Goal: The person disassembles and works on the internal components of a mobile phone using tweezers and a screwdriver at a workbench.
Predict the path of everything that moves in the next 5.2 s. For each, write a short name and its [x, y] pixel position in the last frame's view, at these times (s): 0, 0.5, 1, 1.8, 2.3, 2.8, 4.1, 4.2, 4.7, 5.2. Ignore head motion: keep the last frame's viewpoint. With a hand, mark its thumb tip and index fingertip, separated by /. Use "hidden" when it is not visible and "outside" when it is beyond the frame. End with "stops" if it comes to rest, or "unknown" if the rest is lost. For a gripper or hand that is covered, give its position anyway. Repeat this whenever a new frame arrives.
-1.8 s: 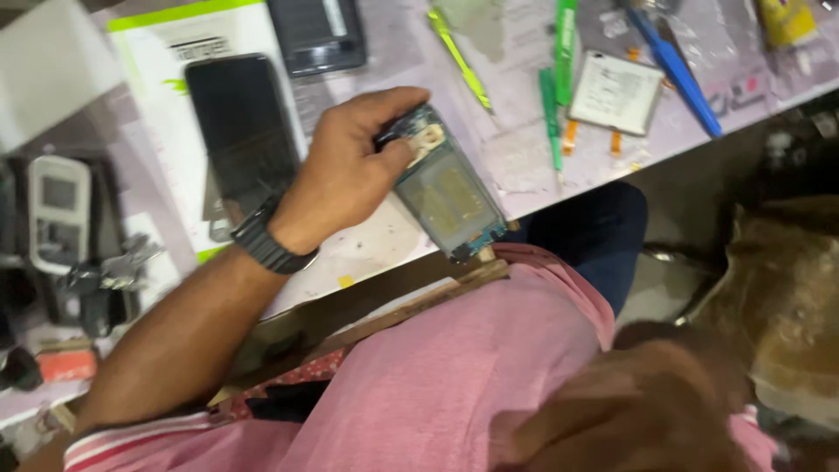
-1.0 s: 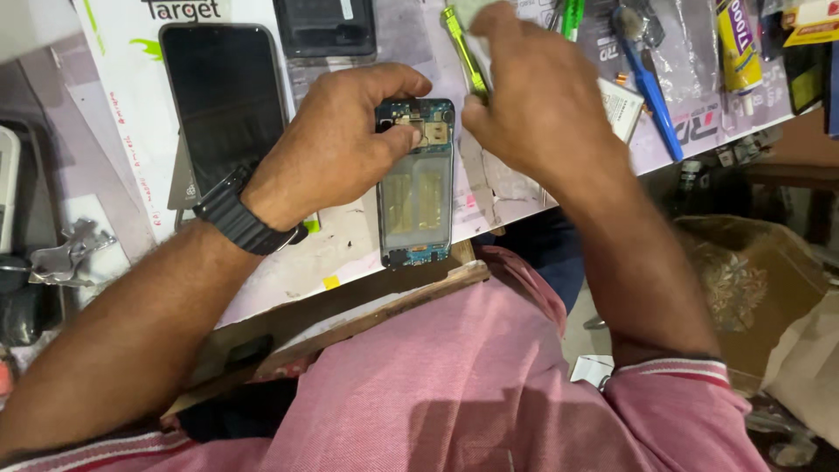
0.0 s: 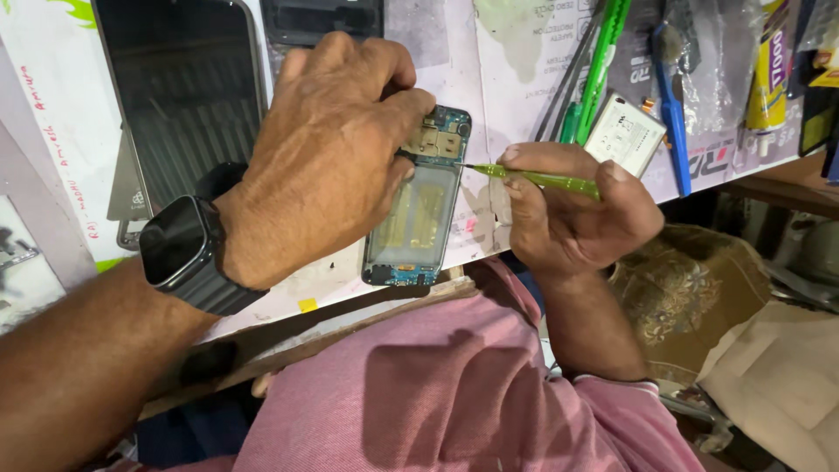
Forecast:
yellow-green precision screwdriver: [537, 178] [530, 179] [528, 179] [507, 194] [504, 191] [506, 192] [525, 208] [521, 204] [524, 203] [528, 208]
left hand: [413, 159]/[436, 97] [421, 157]/[443, 85] [421, 157]/[442, 89] [403, 163]/[422, 110] [408, 166]/[427, 108] [414, 162]/[432, 96] [388, 172]/[422, 112] stops
right hand: [516, 184]/[605, 175] [512, 182]/[600, 171] [510, 175]/[597, 167] [519, 199]/[557, 197] [514, 200]/[540, 195] [507, 204]/[540, 186] [516, 200]/[547, 193] [522, 197]/[545, 187] [519, 197]/[548, 185] [509, 224]/[549, 198]

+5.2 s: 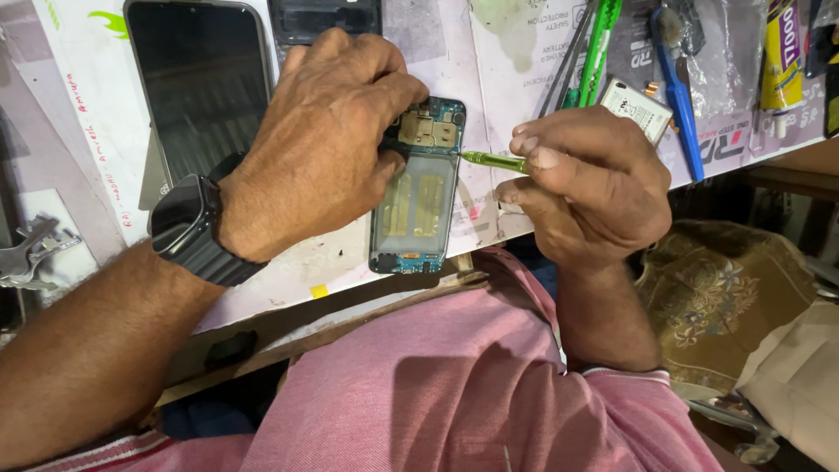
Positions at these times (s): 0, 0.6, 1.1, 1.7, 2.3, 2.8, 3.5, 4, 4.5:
right hand: [502, 192]/[537, 162] [509, 168]/[535, 154] [516, 166]/[532, 161] [510, 167]/[526, 150] [503, 165]/[527, 154] [491, 175]/[525, 156] [500, 171]/[519, 156] [508, 173]/[523, 161] [494, 166]/[521, 157]

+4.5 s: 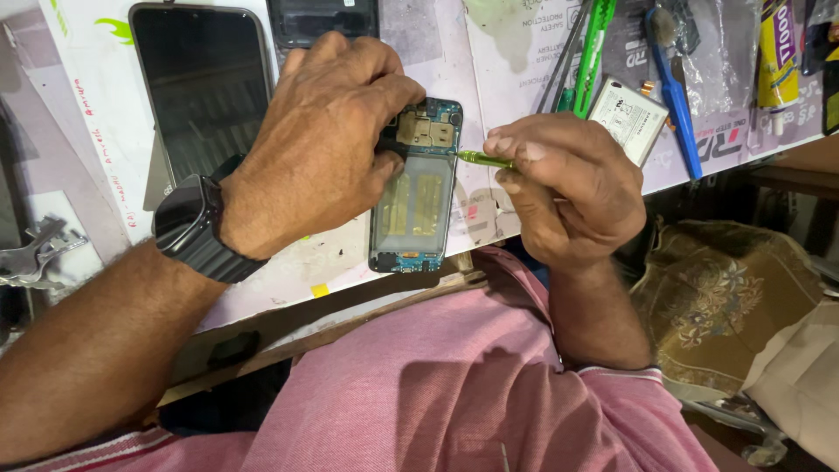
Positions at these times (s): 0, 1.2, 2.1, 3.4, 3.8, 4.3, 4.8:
metal tweezers: [561, 64] [561, 64] [561, 64] [561, 64] [561, 64] [572, 47] [599, 81]
right hand: [495, 164]/[522, 154] [497, 168]/[526, 146] [529, 162]/[558, 132] [514, 193]/[523, 178] [511, 156]/[528, 132] [534, 94]/[558, 61] [591, 112]/[631, 23]

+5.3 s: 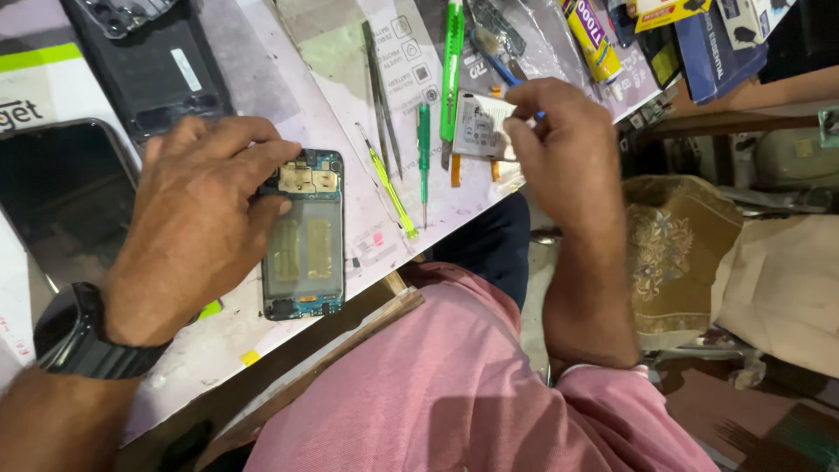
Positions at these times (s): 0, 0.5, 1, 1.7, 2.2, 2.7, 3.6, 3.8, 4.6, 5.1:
opened phone chassis: [303, 235] [307, 230] [323, 232] stops
green utility knife: [451, 73] [448, 75] [491, 138] [446, 225] [444, 235] [438, 226] [442, 210] [448, 188] [479, 136] [429, 140]
left hand: [284, 206]/[295, 154] [286, 204]/[296, 155] [293, 211]/[288, 147] [291, 216]/[286, 154] [288, 213]/[283, 150] [290, 214]/[285, 151] [288, 211]/[284, 152] [293, 211]/[288, 152] [305, 208]/[290, 148] [309, 203]/[289, 140]
right hand: [506, 124]/[509, 94] [443, 85]/[458, 37] [473, 149]/[486, 121] [411, 215]/[426, 204] [412, 224]/[423, 214] [402, 215]/[417, 208] [405, 201]/[418, 192] [430, 188]/[435, 172] [451, 142]/[482, 142] [371, 191]/[382, 136]

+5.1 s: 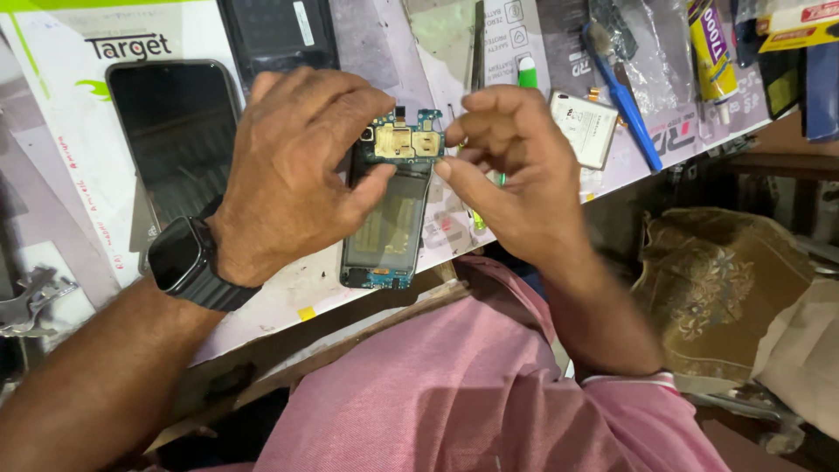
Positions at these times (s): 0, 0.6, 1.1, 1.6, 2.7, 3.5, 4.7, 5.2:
blue motherboard with metal shields: [404, 138] [381, 151] [377, 148] [375, 146] [381, 165] [388, 197] [387, 189] [394, 176]
left hand: [391, 168]/[388, 99] [388, 164]/[385, 146] [377, 146]/[371, 146] [381, 147]/[380, 144] [380, 170]/[405, 156] [407, 197]/[402, 196] [410, 188]/[411, 183] [402, 192]/[407, 160]
right hand: [453, 167]/[478, 111] [444, 185]/[456, 143] [415, 160]/[422, 113] [421, 172]/[435, 134] [433, 204]/[479, 185] [422, 204]/[469, 195] [417, 196]/[432, 192] [429, 200]/[436, 189]

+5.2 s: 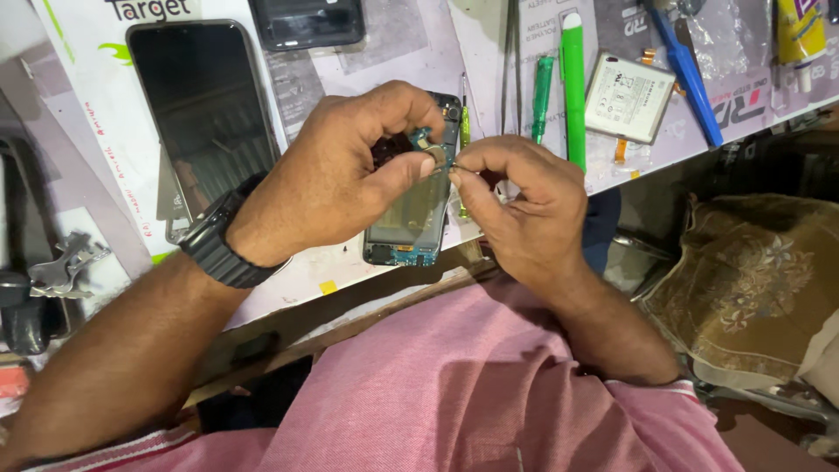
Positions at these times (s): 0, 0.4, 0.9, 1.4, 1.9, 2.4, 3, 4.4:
blue motherboard with metal shields: [419, 149] [414, 157] [410, 159] [413, 160] [413, 168] [412, 175] [411, 178] [422, 182]
left hand: [428, 167]/[434, 132] [417, 160]/[440, 130] [412, 159]/[439, 132] [416, 172]/[441, 138] [420, 181]/[443, 155] [424, 188]/[442, 175] [424, 194]/[443, 181] [435, 186]/[449, 171]
right hand: [457, 176]/[464, 164] [456, 182]/[464, 168] [462, 177]/[490, 162] [458, 179]/[496, 169] [452, 184]/[492, 173] [451, 191]/[493, 183] [450, 195]/[490, 185] [467, 194]/[472, 176]

